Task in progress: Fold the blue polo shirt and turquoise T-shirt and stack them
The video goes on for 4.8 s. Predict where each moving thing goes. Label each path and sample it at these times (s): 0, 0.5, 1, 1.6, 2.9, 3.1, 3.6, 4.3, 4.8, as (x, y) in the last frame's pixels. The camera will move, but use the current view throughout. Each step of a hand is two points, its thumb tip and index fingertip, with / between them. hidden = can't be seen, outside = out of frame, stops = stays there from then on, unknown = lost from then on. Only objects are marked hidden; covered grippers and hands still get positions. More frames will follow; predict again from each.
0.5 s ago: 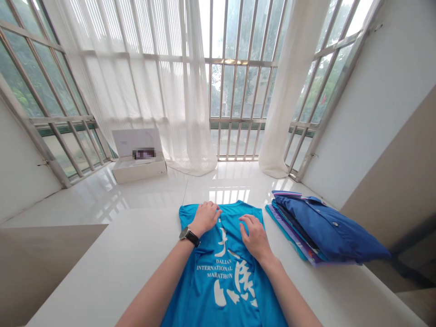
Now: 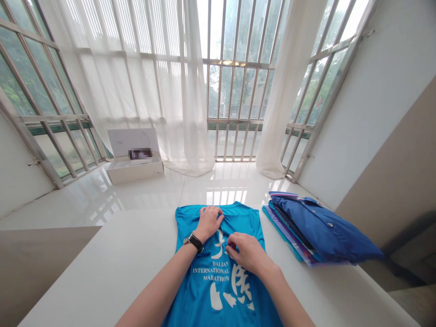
left hand: (223, 215)/(222, 215) (215, 209)/(215, 207) (207, 212)/(206, 213) (214, 210)/(214, 211) (210, 232)/(200, 218) (211, 233)/(203, 218) (211, 231)/(202, 218) (241, 235)/(238, 221) (242, 235)/(238, 221)
right hand: (228, 246)/(229, 248) (223, 245)/(224, 250) (210, 249)/(209, 252) (220, 254)/(214, 258) (235, 234)/(238, 220) (234, 233)/(238, 219) (234, 233)/(242, 218) (243, 227)/(250, 214) (259, 222)/(257, 216)

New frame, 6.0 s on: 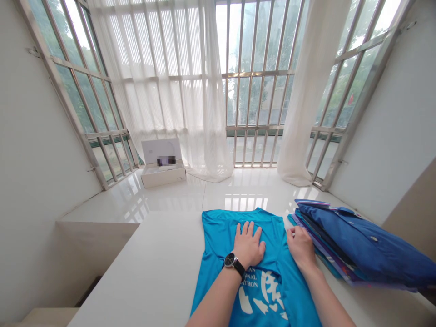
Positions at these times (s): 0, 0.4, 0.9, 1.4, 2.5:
turquoise marathon T-shirt: (253, 273) (254, 274) (252, 275) (252, 281) (259, 323)
left hand: (268, 242)/(262, 227) (267, 241)/(262, 227) (266, 241)/(257, 225) (262, 238)/(256, 223) outside
right hand: (289, 230)/(288, 234) (283, 230)/(283, 235) (290, 229)/(286, 230) (264, 238)/(267, 226) unknown

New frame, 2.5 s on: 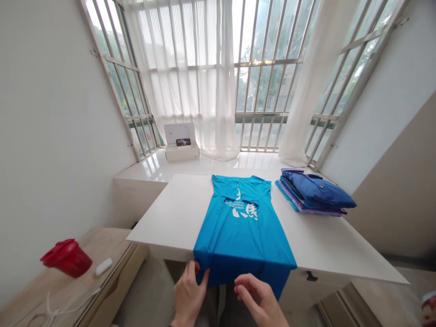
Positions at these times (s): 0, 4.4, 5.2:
turquoise marathon T-shirt: (243, 220) (243, 214) (244, 209)
left hand: (203, 269)/(201, 273) (251, 235)/(250, 226) (247, 200)/(248, 203)
right hand: (239, 286)/(234, 286) (242, 183)/(243, 182) (248, 180)/(247, 182)

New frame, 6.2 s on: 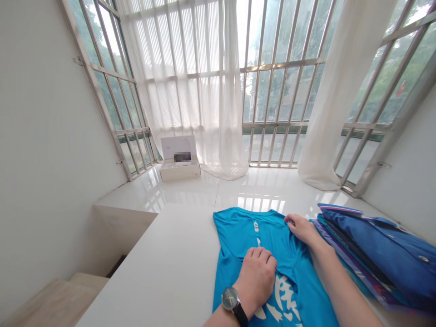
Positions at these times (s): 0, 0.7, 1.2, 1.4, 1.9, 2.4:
turquoise marathon T-shirt: (267, 279) (267, 279) (267, 290) (267, 285) (266, 280) (267, 279)
right hand: (291, 222)/(284, 222) (298, 225)/(292, 225) (273, 236)/(274, 226) (272, 245)/(273, 230) (271, 246)/(277, 230) (268, 245)/(270, 230)

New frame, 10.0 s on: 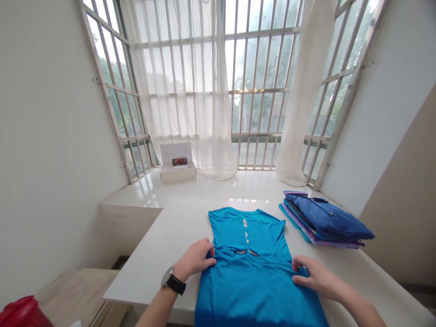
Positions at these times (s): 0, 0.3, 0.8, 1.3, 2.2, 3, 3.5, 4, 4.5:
left hand: (215, 261)/(214, 258) (215, 260)/(216, 257) (215, 253)/(216, 254) (217, 260)/(221, 255) (219, 262)/(219, 262) (213, 264)/(210, 268) (219, 282)/(213, 280) (198, 280)/(203, 280) (218, 286)/(223, 283)
right hand: (295, 277)/(294, 274) (293, 276)/(299, 274) (284, 262)/(289, 264) (288, 269)/(286, 264) (292, 274)/(297, 275) (302, 276)/(307, 287) (311, 275)/(330, 291) (310, 320)/outside outside

